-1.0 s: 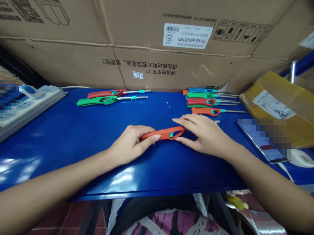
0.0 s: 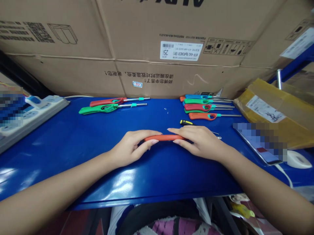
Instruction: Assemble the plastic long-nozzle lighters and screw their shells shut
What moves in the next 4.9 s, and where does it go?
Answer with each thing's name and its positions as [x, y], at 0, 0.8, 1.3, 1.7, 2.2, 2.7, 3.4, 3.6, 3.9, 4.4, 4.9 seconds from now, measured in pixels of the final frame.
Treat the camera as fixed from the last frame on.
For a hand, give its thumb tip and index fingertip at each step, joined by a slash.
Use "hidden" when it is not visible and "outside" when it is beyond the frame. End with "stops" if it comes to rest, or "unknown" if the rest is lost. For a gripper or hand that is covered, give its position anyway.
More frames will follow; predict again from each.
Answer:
orange long-nozzle lighter: [171, 138] [159, 119] [169, 130] [165, 132] [166, 136] [168, 135] [166, 138] [167, 139] [174, 142] [175, 141] [179, 144]
black and yellow screwdriver: [190, 123] [190, 123] [190, 123] [190, 123] [190, 123] [190, 123] [193, 119] [194, 116] [181, 125] [179, 126] [195, 111]
left hand: [155, 141]/[161, 134] [139, 116]/[142, 120] [151, 128]/[153, 130] [157, 135]/[154, 133] [159, 139]/[158, 140] [152, 134]/[159, 132] [147, 143]/[150, 137] [148, 144]/[152, 136] [156, 148]/[160, 138] [156, 148]/[163, 138] [163, 149]/[165, 134]
right hand: [176, 141]/[169, 132] [192, 124]/[190, 116] [181, 134]/[180, 132] [179, 135]/[177, 132] [180, 137]/[178, 135] [180, 136]/[180, 135] [186, 122]/[188, 116] [189, 121]/[188, 114] [181, 130]/[175, 123] [181, 129]/[174, 123] [211, 97]/[200, 103]

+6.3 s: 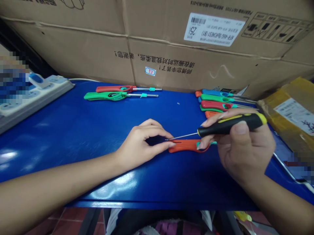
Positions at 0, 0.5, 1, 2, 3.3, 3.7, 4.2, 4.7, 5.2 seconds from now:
black and yellow screwdriver: [221, 127] [215, 130] [213, 133] [210, 133] [204, 134] [195, 133] [196, 129] [189, 130] [190, 131]
left hand: [174, 146]/[174, 138] [172, 152]/[178, 136] [171, 152]/[178, 138] [171, 152]/[178, 140] [173, 153]/[179, 140] [173, 155]/[180, 143] stops
right hand: [232, 123]/[223, 118] [223, 122]/[215, 120] [219, 129]/[214, 123] [211, 131]/[212, 120] [206, 139]/[217, 107] [196, 137]/[205, 109] [185, 130]/[193, 116] [190, 125]/[183, 105] [202, 128]/[188, 102]

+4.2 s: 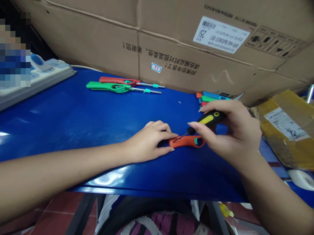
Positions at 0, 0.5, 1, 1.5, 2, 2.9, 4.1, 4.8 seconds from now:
right hand: [190, 125]/[199, 112] [197, 120]/[193, 101] [208, 123]/[199, 98] [212, 119]/[201, 91] [200, 125]/[189, 106] [193, 131]/[196, 112] [194, 128]/[198, 115] [202, 127]/[192, 114]

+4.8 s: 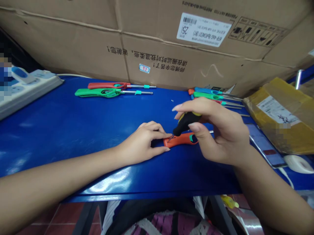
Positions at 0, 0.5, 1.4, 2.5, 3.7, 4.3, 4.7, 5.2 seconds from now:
orange long-nozzle lighter: [188, 138] [188, 139] [187, 139] [185, 140] [186, 137] [187, 130] [206, 118] [220, 110]
black and yellow screwdriver: [184, 123] [183, 123] [183, 122] [180, 132] [215, 125] [181, 152] [173, 148] [175, 144]
left hand: [169, 149]/[173, 140] [169, 149]/[172, 140] [169, 148]/[173, 141] [169, 149]/[172, 142] [169, 149]/[173, 137] [166, 136]/[169, 128] [186, 120]/[188, 113] [205, 113]/[202, 109]
right hand: [187, 124]/[174, 112] [182, 123]/[178, 113] [185, 125]/[174, 108] [184, 136]/[168, 119] [198, 126]/[206, 116] [171, 152]/[173, 150] [164, 147]/[167, 147] [164, 145]/[167, 143]

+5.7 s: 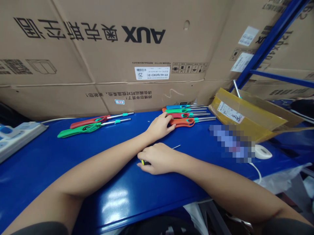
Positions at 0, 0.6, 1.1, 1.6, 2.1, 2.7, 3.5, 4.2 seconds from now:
black and yellow screwdriver: [148, 162] [148, 162] [154, 145] [167, 133] [174, 134] stops
green lighter shell cover half: [79, 130] [79, 130] [77, 130] [110, 136] [125, 141] [143, 152] [135, 128] [148, 172]
green lighter shell base half: [79, 132] [79, 132] [77, 132] [110, 138] [125, 143] [144, 160] [146, 158] [147, 155]
lighter inner mechanism with fuel tank, wires and nozzle: hidden hidden hidden hidden hidden [151, 158] [153, 156] [152, 151]
left hand: [174, 125]/[173, 123] [177, 126]/[173, 119] [124, 123]/[125, 119] [145, 149]/[148, 139] [118, 144]/[124, 132] [136, 154]/[140, 151] [127, 138]/[128, 134] [136, 172]/[141, 171]
right hand: [140, 165]/[145, 163] [140, 165]/[145, 164] [158, 150]/[154, 147] [173, 135]/[167, 134] [155, 154]/[157, 153] [154, 155]/[154, 150] [155, 160]/[154, 155] [156, 153]/[158, 150]

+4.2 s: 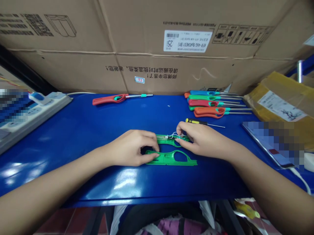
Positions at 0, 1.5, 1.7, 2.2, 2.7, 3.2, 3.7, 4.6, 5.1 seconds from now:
green lighter shell cover half: [169, 159] [169, 159] [169, 159] [169, 159] [169, 159] [169, 159] [169, 159] [163, 147] [164, 147]
green lighter shell base half: [168, 140] [168, 139] [168, 139] [168, 139] [166, 138] [165, 133] [163, 124] stops
left hand: [157, 156]/[160, 156] [161, 141]/[165, 138] [161, 142]/[164, 140] [159, 142]/[161, 139] [160, 148]/[163, 141] [159, 145]/[160, 134] [161, 141]/[161, 125] [161, 156]/[156, 143] [159, 153]/[156, 144]
right hand: [178, 140]/[181, 138] [178, 139]/[180, 143] [177, 140]/[181, 145] [181, 139]/[183, 141] [178, 144]/[180, 141] [181, 141]/[182, 140] [187, 145]/[188, 142] [181, 132]/[183, 132] [191, 138]/[189, 138]

